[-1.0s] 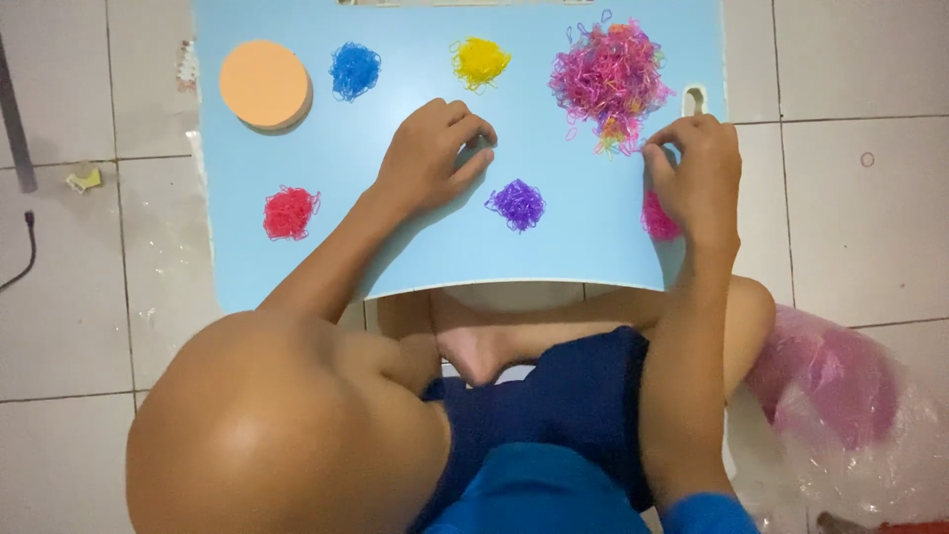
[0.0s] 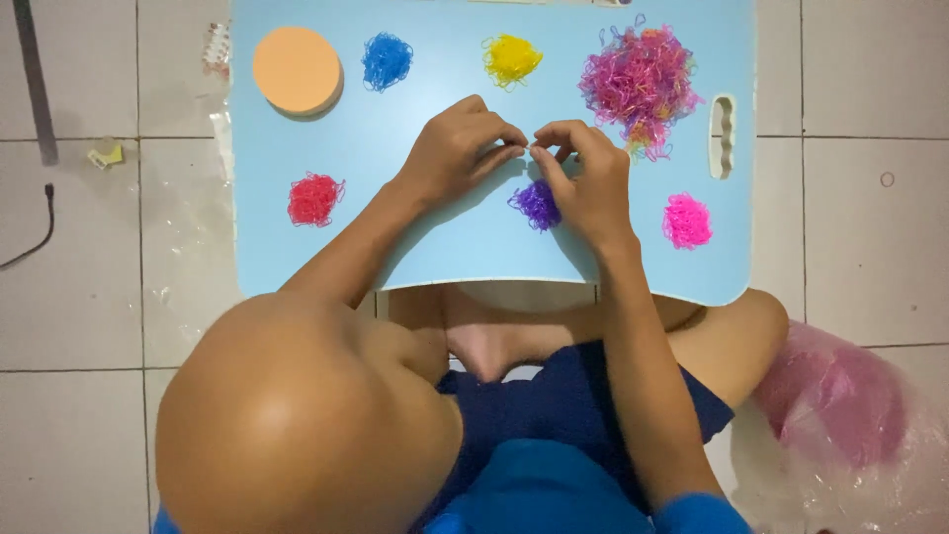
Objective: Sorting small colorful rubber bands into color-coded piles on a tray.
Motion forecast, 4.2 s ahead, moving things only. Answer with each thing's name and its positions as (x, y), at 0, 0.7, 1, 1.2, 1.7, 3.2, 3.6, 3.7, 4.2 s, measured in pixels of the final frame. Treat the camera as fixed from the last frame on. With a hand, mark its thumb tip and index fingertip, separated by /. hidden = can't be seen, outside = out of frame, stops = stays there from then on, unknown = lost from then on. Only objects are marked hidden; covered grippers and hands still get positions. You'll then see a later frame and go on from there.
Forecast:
left hand: (513, 151)/(519, 143) (513, 151)/(515, 143) (512, 146)/(511, 141) (509, 141)/(510, 135) (388, 59)/(383, 54) (478, 117)/(476, 112) stops
right hand: (536, 156)/(541, 139) (538, 150)/(550, 138) (539, 151)/(544, 140) (544, 149)/(549, 139) (553, 141)/(554, 127) (640, 340)/(575, 325) outside (589, 515)/(596, 495) (618, 195)/(629, 160)

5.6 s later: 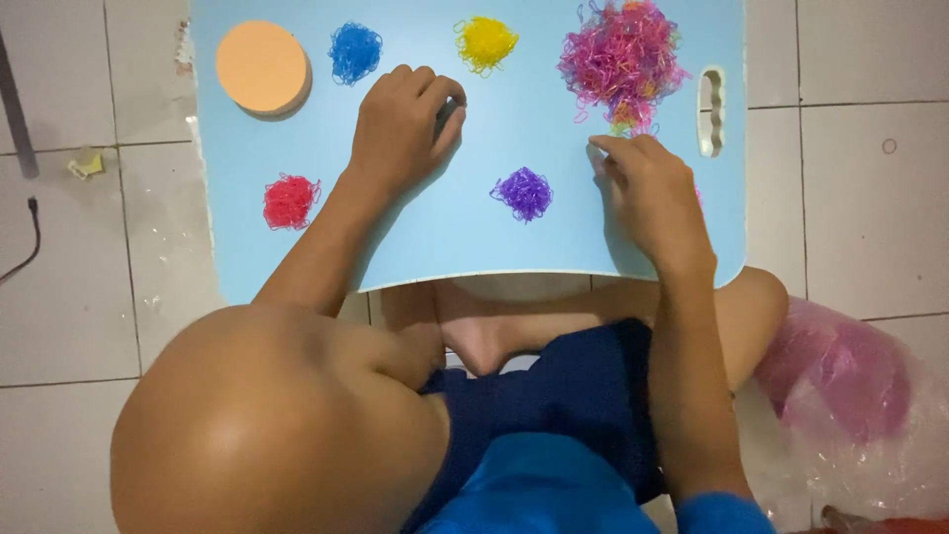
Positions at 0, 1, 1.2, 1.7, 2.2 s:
right hand: (603, 171)/(597, 143) (687, 182)/(685, 178) (684, 177)/(681, 173) (641, 182)/(654, 168) (643, 183)/(662, 169)

